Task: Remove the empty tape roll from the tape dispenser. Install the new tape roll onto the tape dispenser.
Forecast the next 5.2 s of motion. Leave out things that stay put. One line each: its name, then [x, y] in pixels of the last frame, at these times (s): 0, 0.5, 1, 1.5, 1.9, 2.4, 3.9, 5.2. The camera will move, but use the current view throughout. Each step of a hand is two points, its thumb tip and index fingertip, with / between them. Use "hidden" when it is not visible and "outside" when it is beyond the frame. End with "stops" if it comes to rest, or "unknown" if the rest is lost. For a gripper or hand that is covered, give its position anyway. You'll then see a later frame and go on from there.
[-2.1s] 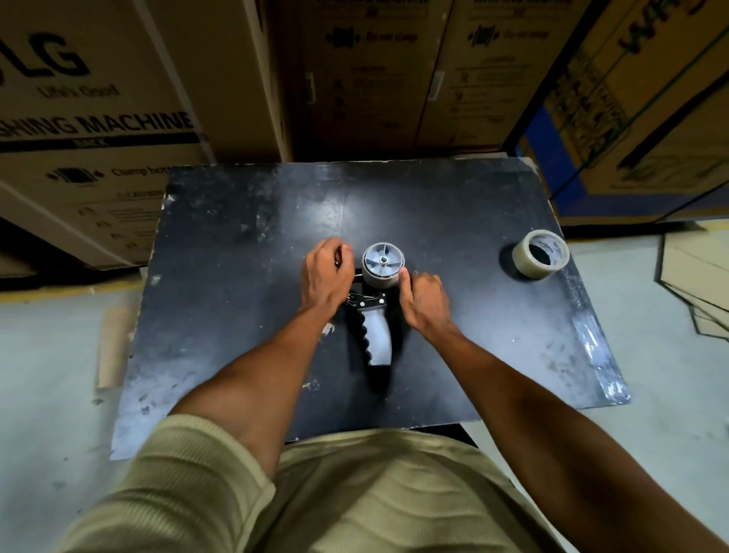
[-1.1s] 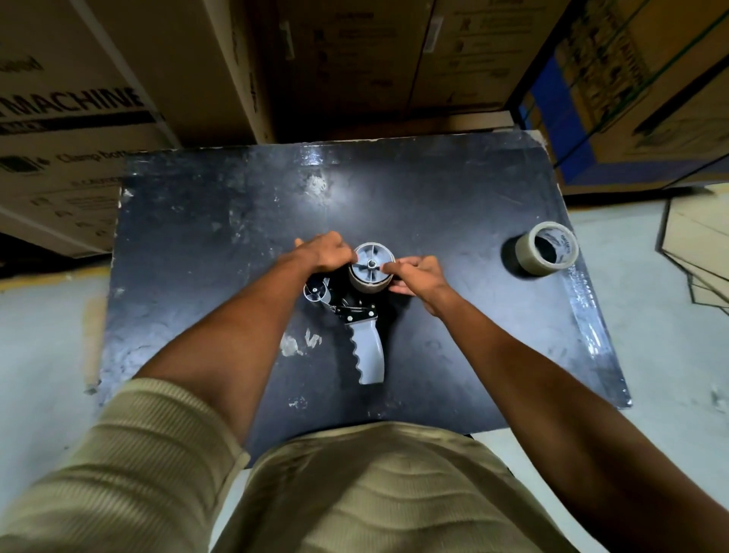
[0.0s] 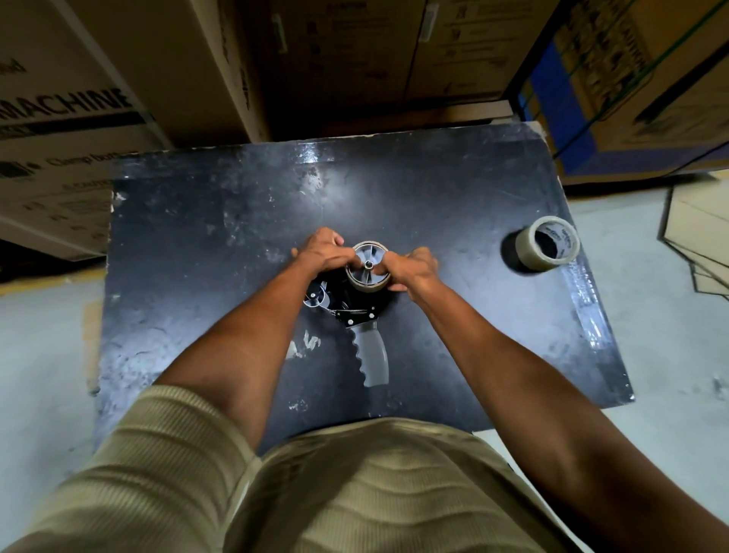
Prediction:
black tape dispenser with grey handle: [354, 309] [354, 309] [354, 309] [353, 311] [354, 312] [357, 318] [364, 313] [369, 315]
empty tape core with red inside: [368, 267] [369, 262] [367, 260] [366, 262] [364, 265] [360, 269] [431, 280] [532, 314]
left hand: [367, 264]/[348, 252] [365, 258]/[341, 242] [352, 250]/[344, 251] [352, 255]/[346, 262] [349, 260]/[344, 262] [345, 261]/[342, 268] [335, 270]/[329, 263] [348, 293]/[313, 273]
right hand: [371, 264]/[382, 272] [372, 267]/[385, 273] [392, 260]/[389, 264] [390, 257]/[388, 266] [383, 262]/[383, 263] [374, 263]/[376, 265] [458, 292]/[460, 295] [569, 334]/[574, 340]

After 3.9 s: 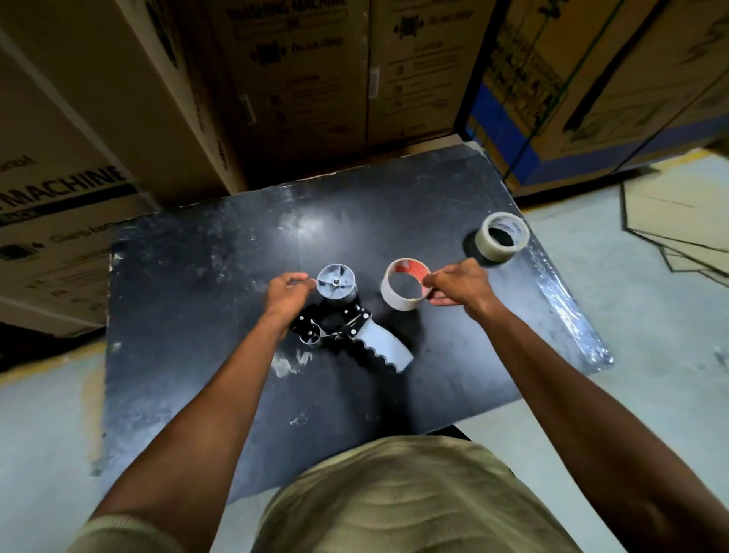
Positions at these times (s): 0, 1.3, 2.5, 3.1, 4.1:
black tape dispenser with grey handle: [347, 322] [351, 320] [365, 313] [370, 322] [348, 320]
empty tape core with red inside: [406, 284] [526, 305] [515, 307] stops
full roll of clear tape: [502, 236] [502, 236] [493, 235] [407, 255] [404, 277]
left hand: [315, 285]/[310, 281] [329, 302]/[295, 290] [346, 309]/[338, 292] [385, 263]/[355, 233] [303, 335]/[299, 315]
right hand: [426, 284]/[428, 287] [537, 309]/[543, 314] [512, 245]/[507, 246] [427, 248]/[415, 253] [422, 275]/[420, 278]

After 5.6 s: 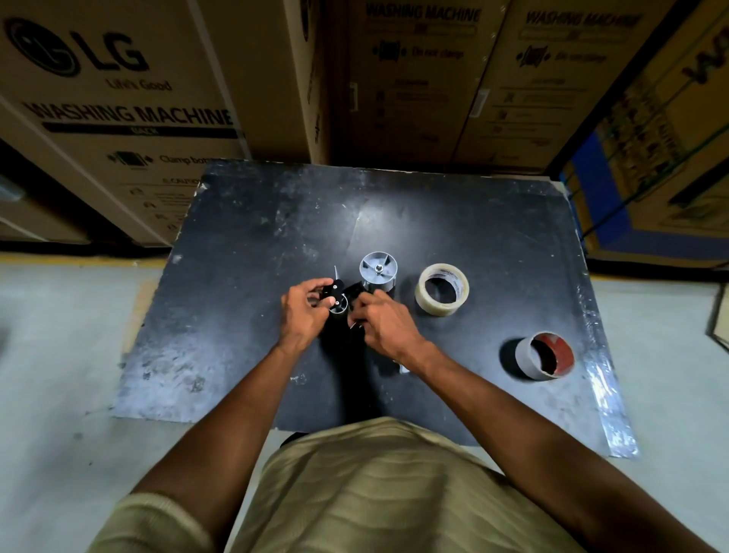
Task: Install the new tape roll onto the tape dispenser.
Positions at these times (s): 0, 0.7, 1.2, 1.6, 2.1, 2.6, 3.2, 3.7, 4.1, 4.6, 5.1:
full roll of clear tape: [441, 290] [441, 288] [435, 279] [419, 273] [407, 274] [406, 272] [424, 274] [404, 254] [388, 254] [381, 261] [380, 262]
left hand: [330, 303]/[331, 282] [325, 291]/[338, 276] [381, 275]/[380, 241] [395, 277]/[395, 258] [378, 268]/[380, 267] [373, 268]/[377, 266] [341, 269]/[346, 269] [329, 275]/[332, 271] [334, 298]/[337, 294] [337, 313]/[341, 310] [337, 322]/[340, 319]
right hand: [368, 326]/[349, 323] [448, 281]/[458, 269] [453, 275]/[451, 282] [434, 266]/[427, 267] [419, 259]/[408, 264] [422, 268]/[406, 256] [426, 260]/[407, 250] [402, 237]/[400, 230] [385, 237]/[382, 227] [379, 246]/[374, 235] [373, 285]/[375, 240]

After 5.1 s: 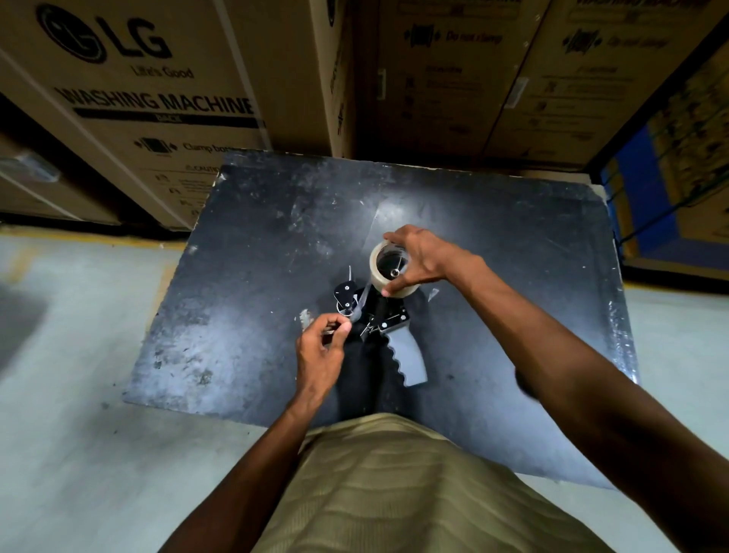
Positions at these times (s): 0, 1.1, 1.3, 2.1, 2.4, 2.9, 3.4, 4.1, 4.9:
left hand: [345, 326]/[348, 323] [341, 323]/[344, 322] [341, 325]/[344, 325] [336, 329]/[341, 327] [334, 326]/[340, 325] [336, 325]/[342, 326] [336, 325]/[340, 325] [335, 321]/[340, 320] [322, 316]/[326, 314]
right hand: [384, 291]/[390, 242] [387, 294]/[394, 241] [385, 295]/[393, 243] [386, 301]/[392, 250] [382, 298]/[391, 243] [383, 300]/[393, 240] [379, 301]/[394, 241] [379, 299]/[393, 241] [366, 341]/[386, 310]

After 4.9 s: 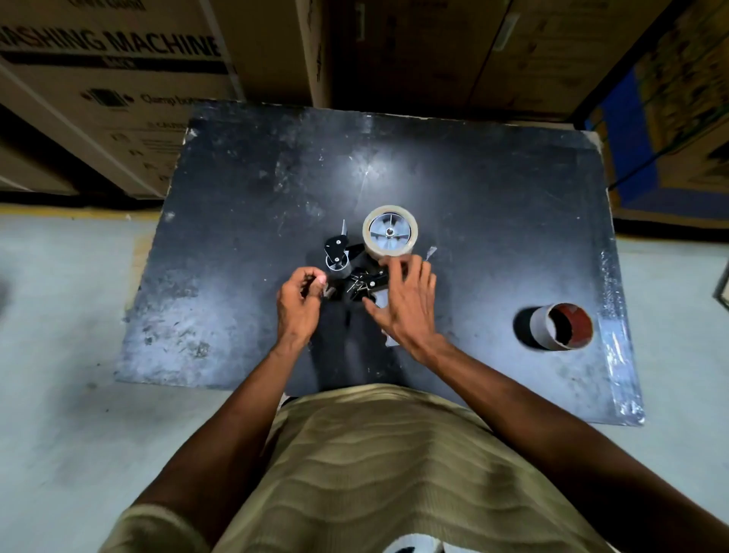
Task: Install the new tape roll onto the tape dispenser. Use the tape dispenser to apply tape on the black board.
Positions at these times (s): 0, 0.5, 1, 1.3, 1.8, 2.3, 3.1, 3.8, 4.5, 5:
black tape dispenser with grey handle: [374, 275] [368, 278] [366, 278] [366, 277] [366, 277] [364, 278] [364, 279] [384, 281] [439, 285] [457, 263]
full roll of clear tape: [390, 233] [390, 233] [390, 233] [390, 233] [390, 233] [390, 233] [383, 239] [398, 250] [458, 257] [494, 222]
left hand: [319, 281]/[324, 279] [320, 283]/[324, 282] [313, 285]/[319, 282] [309, 288]/[314, 287] [306, 283]/[311, 280] [304, 283]/[308, 280] [300, 281]/[303, 278] [321, 274]/[323, 272] [363, 273]/[382, 263] [391, 269]/[409, 261]
right hand: [368, 304]/[386, 270] [360, 295]/[379, 277] [360, 288]/[378, 276] [360, 290]/[379, 276] [347, 295]/[379, 277] [345, 288]/[382, 274] [356, 310]/[362, 310] [392, 299]/[380, 304] [441, 301]/[432, 306] [441, 287]/[436, 298]

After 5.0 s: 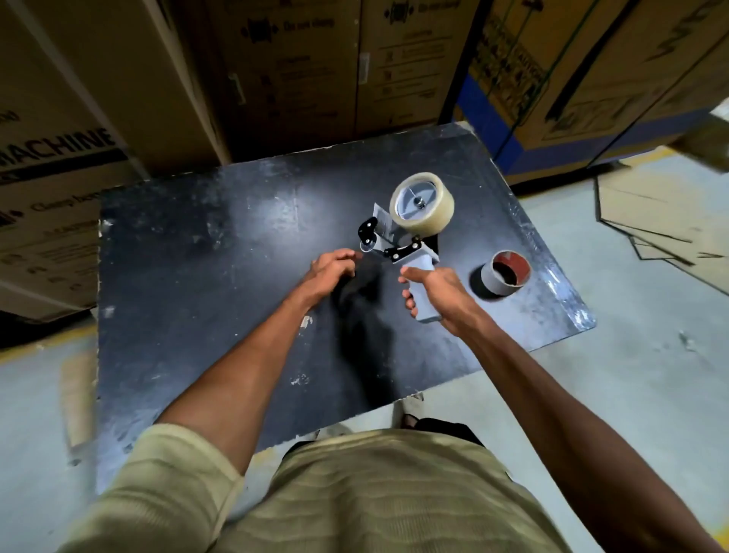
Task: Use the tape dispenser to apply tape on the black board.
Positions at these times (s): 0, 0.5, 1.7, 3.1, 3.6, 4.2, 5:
black tape dispenser with grey handle: [407, 246] [397, 281] [390, 305] [401, 333] [408, 348] [416, 365] [419, 369]
full roll of clear tape: [421, 204] [401, 239] [385, 269] [393, 295] [400, 310] [409, 329] [411, 332]
left hand: [353, 274]/[365, 264] [360, 291]/[364, 272] [365, 323]/[357, 280] [367, 330]/[360, 278] [351, 328]/[364, 273] [361, 362]/[376, 312] [356, 363]/[372, 318]
right hand: [402, 271]/[401, 283] [398, 307]/[403, 321] [390, 333]/[399, 338] [401, 359]/[410, 363] [410, 379]/[423, 389] [418, 397]/[427, 400] [420, 404]/[432, 413]

